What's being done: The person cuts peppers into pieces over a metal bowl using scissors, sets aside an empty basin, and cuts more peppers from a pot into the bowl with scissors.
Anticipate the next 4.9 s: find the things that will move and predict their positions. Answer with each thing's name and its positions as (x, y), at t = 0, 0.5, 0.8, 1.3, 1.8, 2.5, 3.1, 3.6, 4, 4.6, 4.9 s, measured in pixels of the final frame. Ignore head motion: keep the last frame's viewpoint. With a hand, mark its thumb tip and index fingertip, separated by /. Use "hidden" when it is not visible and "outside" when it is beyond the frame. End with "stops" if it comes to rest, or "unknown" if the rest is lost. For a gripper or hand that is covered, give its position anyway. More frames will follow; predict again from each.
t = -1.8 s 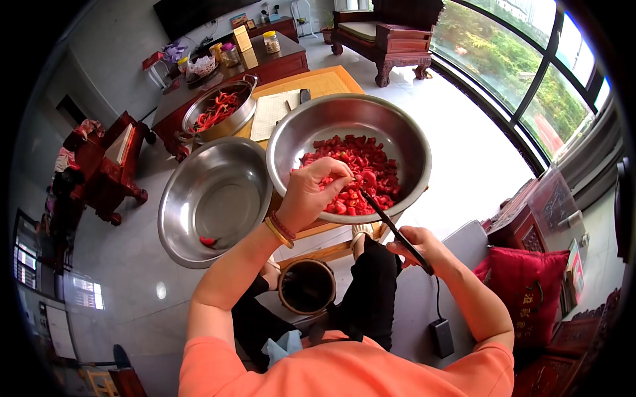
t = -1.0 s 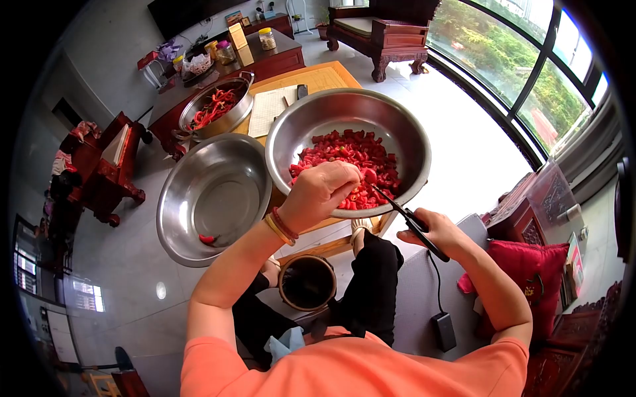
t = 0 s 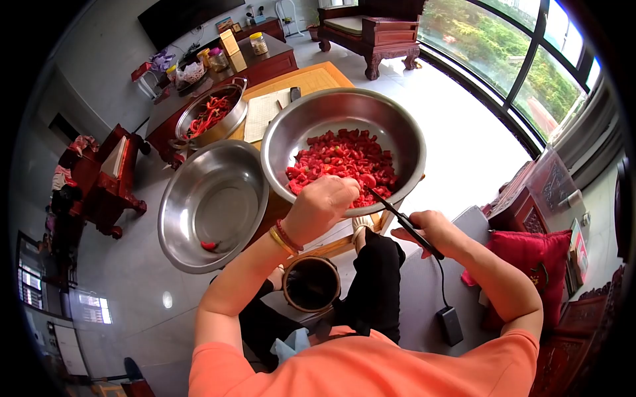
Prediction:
black scissors: (399, 216) (411, 199) (404, 199) (402, 198) (399, 196) (378, 215) (379, 216) (376, 217) (374, 218) stops
red pepper stub with stem: (365, 182) (362, 186) (364, 190) (365, 195) (361, 190) (342, 174) (346, 178) (345, 180) (343, 179) (340, 179) (338, 182)
left hand: (351, 197)/(357, 192) (344, 197)/(350, 193) (345, 203)/(353, 198) (350, 212)/(357, 206) (346, 201)/(356, 197) (333, 175)/(328, 173) (339, 180)/(334, 176) (340, 183)/(336, 181) (337, 182)/(334, 179) stops
right hand: (393, 234)/(413, 241) (412, 226)/(434, 204) (409, 225)/(430, 202) (412, 221)/(431, 193) (412, 214)/(428, 195) (377, 225)/(383, 249) (380, 222)/(381, 246) (378, 226)/(380, 248) (375, 226)/(379, 248) (375, 227)/(380, 251) (374, 229)/(379, 254)

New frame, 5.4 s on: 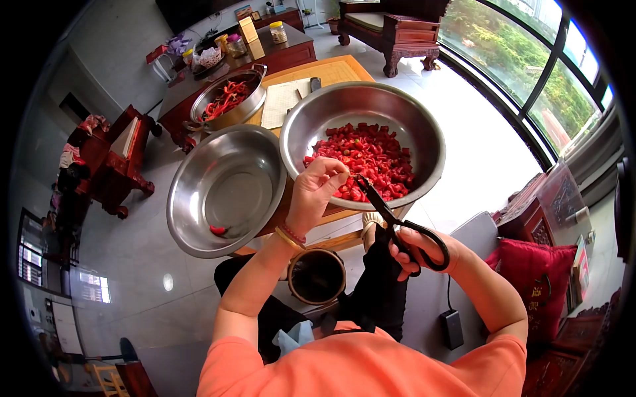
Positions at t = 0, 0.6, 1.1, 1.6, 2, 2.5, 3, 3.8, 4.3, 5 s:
black scissors: (390, 217) (389, 219) (388, 224) (412, 200) (412, 197) (419, 204) (408, 210) (392, 225) (393, 228) (394, 234)
short red chili pepper: (218, 229) (218, 229) (218, 229) (218, 229) (224, 221) (234, 211) (244, 199) (260, 202) (264, 203) (242, 202)
left hand: (347, 176)/(346, 172) (349, 182)/(350, 177) (345, 182)/(346, 177) (327, 265)/(328, 258) (227, 226)/(230, 224) (228, 222)/(227, 218) (233, 184)/(231, 185) (246, 175)/(247, 172) (252, 207)/(252, 201) (249, 184)/(250, 184)
right hand: (400, 226)/(397, 253) (391, 229)/(394, 253) (390, 233)/(396, 256) (410, 209)/(412, 230) (418, 207)/(410, 228) (423, 210)/(416, 234) (413, 222)/(406, 241) (397, 237)/(387, 255) (396, 240)/(388, 258) (400, 249)/(388, 259)

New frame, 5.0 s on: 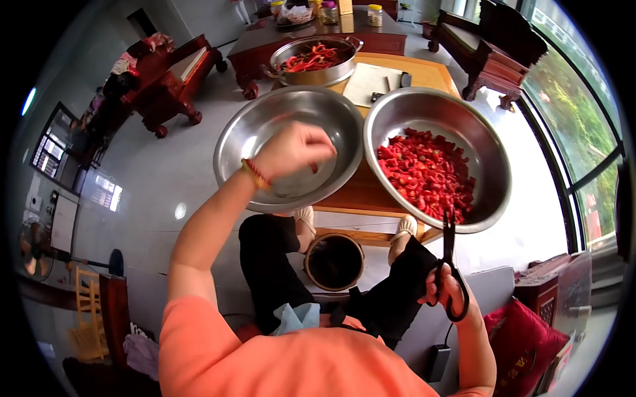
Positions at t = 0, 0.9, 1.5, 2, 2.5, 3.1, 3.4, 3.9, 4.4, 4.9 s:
black scissors: (448, 258) (445, 258) (431, 249) (454, 242) (457, 238) (454, 238) (455, 232) (495, 235) (532, 191) (524, 192)
metal bowl of chopped peppers: (437, 160) (437, 160) (437, 160) (437, 160) (437, 160) (437, 160) (437, 160) (437, 160) (450, 144) (442, 151)
short red chili pepper: (314, 167) (360, 164) (397, 163) (460, 196) (457, 184) (459, 191) hidden hidden hidden hidden
left hand: (329, 151)/(330, 152) (314, 169)/(312, 167) (385, 157)/(393, 149) (449, 201)/(461, 173) (450, 185)/(453, 159) (451, 194)/(460, 171) (439, 170)/(455, 136) (382, 218)/(380, 207) (426, 129)/(429, 130) (404, 166)/(405, 173)
right hand: (449, 275)/(431, 279) (444, 272)/(427, 279) (436, 269)/(415, 275) (470, 254)/(429, 270) (460, 246)/(439, 264) (456, 246)/(437, 263) (461, 234)/(438, 256) (483, 234)/(473, 238) (518, 188)/(516, 194) (509, 197)/(510, 193)

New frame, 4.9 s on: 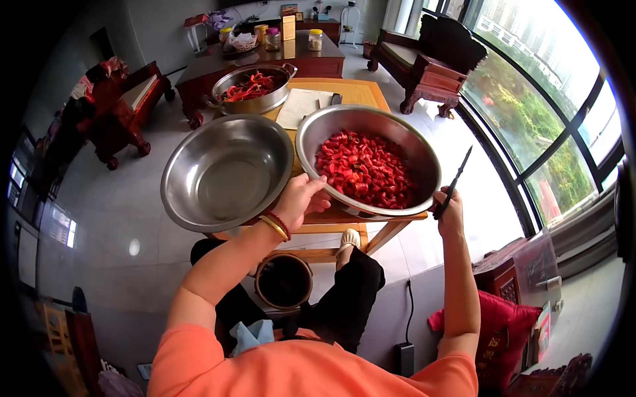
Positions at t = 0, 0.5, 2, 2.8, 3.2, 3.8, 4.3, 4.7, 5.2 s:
black scissors: (452, 185) (454, 219) hidden (189, 218) (200, 236) (284, 234) (410, 241) (423, 230) (422, 219)
metal bowl of chopped peppers: (369, 162) (354, 148) (354, 148) (354, 148) (354, 148) (354, 148) (354, 148) (360, 175) (360, 174)
empty steel basin: (228, 173) (228, 173) (73, 262) (62, 340) stops
steel pot of whole peppers: (250, 90) (250, 90) (250, 90) (250, 90) (250, 90) (250, 90) (245, 99) (237, 113) (213, 173)
left hand: (324, 177)/(326, 183) (227, 217)/(225, 210) (84, 292)/(89, 287) (74, 348)/(76, 346) (82, 337)/(83, 338) (195, 162)/(193, 151) (242, 124)/(241, 111) (238, 131)/(238, 129) (227, 208)/(228, 203)
right hand: (436, 192)/(438, 188) (446, 211)/(445, 212) (272, 211)/(272, 213) (180, 226)/(185, 223) (194, 236)/(198, 234) (266, 256)/(271, 256) (393, 242)/(396, 242) (416, 223)/(416, 227) (409, 217)/(412, 219)

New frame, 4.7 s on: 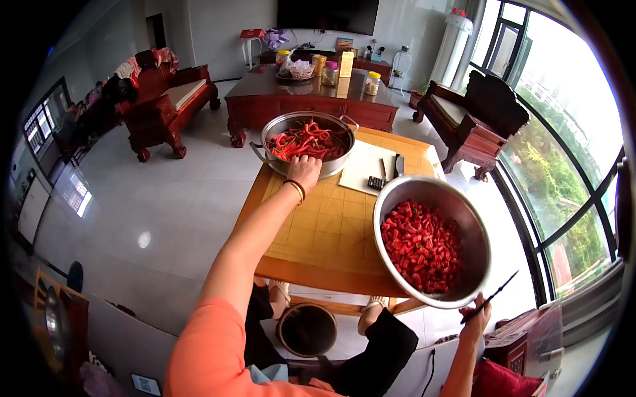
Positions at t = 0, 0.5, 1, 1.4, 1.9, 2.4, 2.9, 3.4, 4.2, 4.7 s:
black scissors: (485, 302) (487, 291) (491, 289) (503, 317) (460, 324) (460, 331) (451, 334) (445, 338) (447, 334) (452, 329)
steel pot of whole peppers: (308, 145) (284, 211) (293, 220) stops
long curled red-orange pepper: hidden hidden hidden hidden (359, 208) (450, 292) (441, 286) stops
left hand: (315, 167)/(315, 165) (306, 258)/(309, 252) (273, 209)/(279, 206) (297, 182)/(281, 190) (355, 193)/(343, 195) (452, 282)/(441, 278) (447, 276)/(434, 274) (446, 273)/(434, 273) (447, 275)/(440, 275) (431, 258)/(431, 262)
right hand: (482, 295)/(478, 298) (475, 289)/(477, 291) (486, 290)/(483, 293) (499, 318)/(494, 321) (448, 337)/(452, 328) (452, 345)/(452, 346) (443, 343)/(438, 346) (441, 350)/(434, 352) (444, 345)/(431, 351) (456, 340)/(438, 358)

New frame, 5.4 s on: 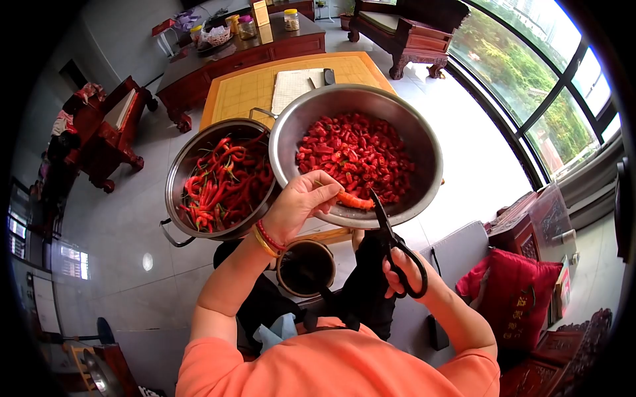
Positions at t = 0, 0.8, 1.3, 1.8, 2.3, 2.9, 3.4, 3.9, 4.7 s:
black scissors: (391, 237) (390, 239) (388, 244) (387, 242) (380, 247) (380, 251) (388, 252) (383, 247) (393, 245)
long curled red-orange pepper: (354, 200) (363, 203) (356, 193) (362, 205) (368, 206) (347, 209) (340, 240) hidden hidden
left hand: (333, 186)/(337, 187) (346, 199)/(348, 199) (340, 194)/(340, 194) (349, 203)/(348, 202) (356, 210)/(352, 206) (336, 210)/(337, 204) (328, 241)/(330, 237) (238, 202)/(239, 199) (210, 154)/(211, 148)
right hand: (393, 251)/(386, 270) (393, 259)/(382, 267) (394, 259)/(379, 271) (394, 252)/(382, 273) (386, 260)/(370, 276) (385, 260)/(372, 280) (391, 258)/(378, 277) (391, 253)/(375, 269) (401, 253)/(383, 271)

